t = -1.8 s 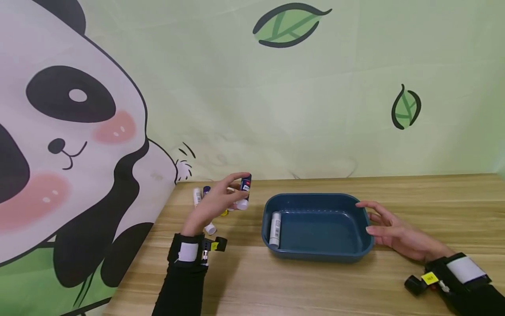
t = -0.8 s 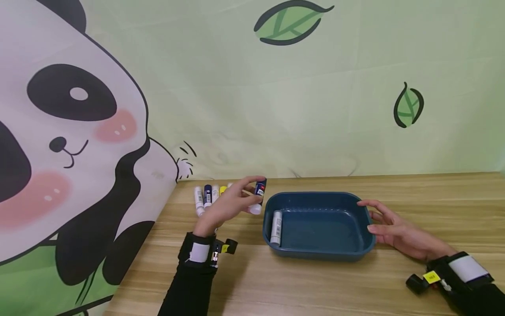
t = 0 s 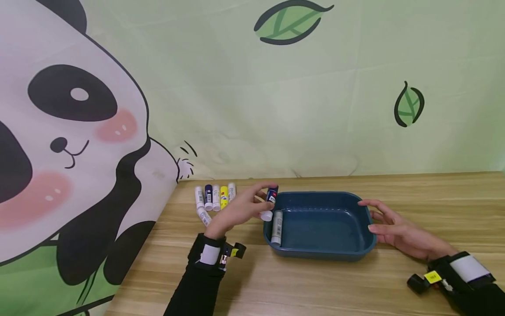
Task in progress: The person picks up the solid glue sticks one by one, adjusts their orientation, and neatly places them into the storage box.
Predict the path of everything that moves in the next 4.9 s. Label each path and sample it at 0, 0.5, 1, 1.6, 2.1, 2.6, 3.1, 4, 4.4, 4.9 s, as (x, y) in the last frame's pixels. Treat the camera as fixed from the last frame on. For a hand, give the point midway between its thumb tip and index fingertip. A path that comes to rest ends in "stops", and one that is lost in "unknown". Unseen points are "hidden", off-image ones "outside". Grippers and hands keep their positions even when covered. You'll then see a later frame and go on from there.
dark blue glue stick with white base: (270, 203) (273, 206) (277, 210) (279, 214) (282, 215) (284, 218) (286, 224) (287, 227) (287, 229) (286, 231)
left hand: (271, 191) (275, 193) (279, 198) (280, 201) (282, 203) (286, 206) (290, 212) (289, 215) (287, 223) (284, 224)

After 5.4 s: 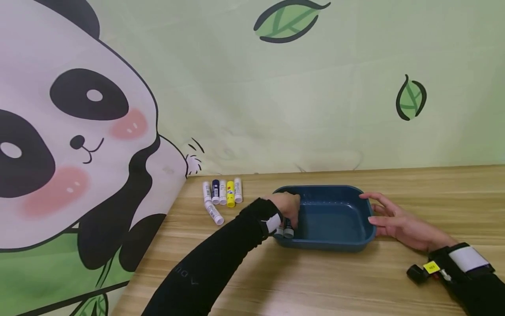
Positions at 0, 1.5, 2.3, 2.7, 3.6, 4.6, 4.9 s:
left hand: (289, 213) (295, 202) (287, 185) (281, 184) (274, 178) (234, 174) (212, 176)

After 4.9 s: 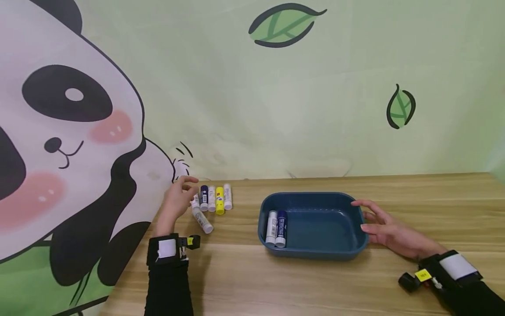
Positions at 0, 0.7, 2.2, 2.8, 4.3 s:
left hand: (201, 181) (199, 194) (203, 207) (204, 207) (204, 194)

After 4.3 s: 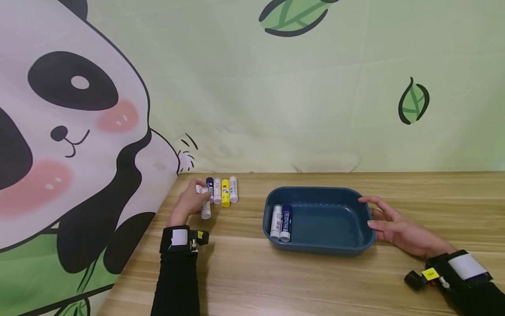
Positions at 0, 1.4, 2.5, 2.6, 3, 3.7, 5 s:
white glue stick: (206, 204) (224, 198) (233, 200) (233, 199) (238, 196) (253, 197) (273, 206)
left hand: (209, 187) (227, 182) (237, 185) (237, 184) (241, 181) (256, 181) (274, 190)

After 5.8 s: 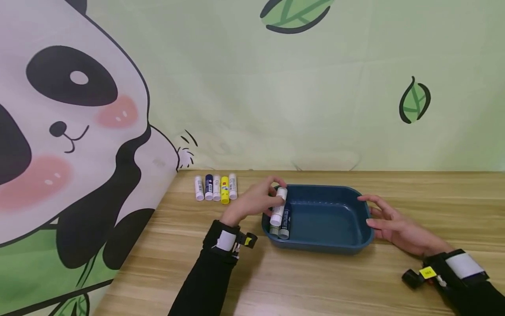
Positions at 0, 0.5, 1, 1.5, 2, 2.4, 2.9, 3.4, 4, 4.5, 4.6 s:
white glue stick: (279, 206) (284, 208) (293, 206) (299, 209) (300, 216) (296, 220) (297, 222) (296, 225) stops
left hand: (280, 191) (286, 194) (295, 194) (301, 196) (303, 201) (299, 206) (298, 208) (297, 209) (293, 211) stops

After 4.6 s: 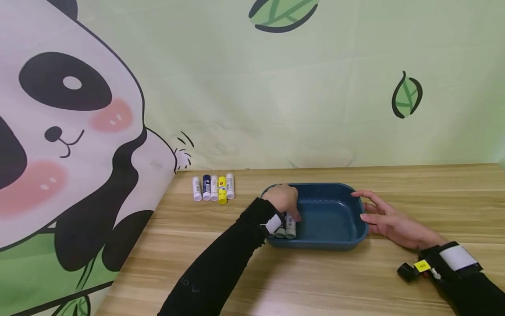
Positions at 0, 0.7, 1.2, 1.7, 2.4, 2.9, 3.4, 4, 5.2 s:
left hand: (289, 209) (288, 209) (289, 209) (288, 188) (238, 163) (218, 162) (201, 162) (195, 173) (195, 173)

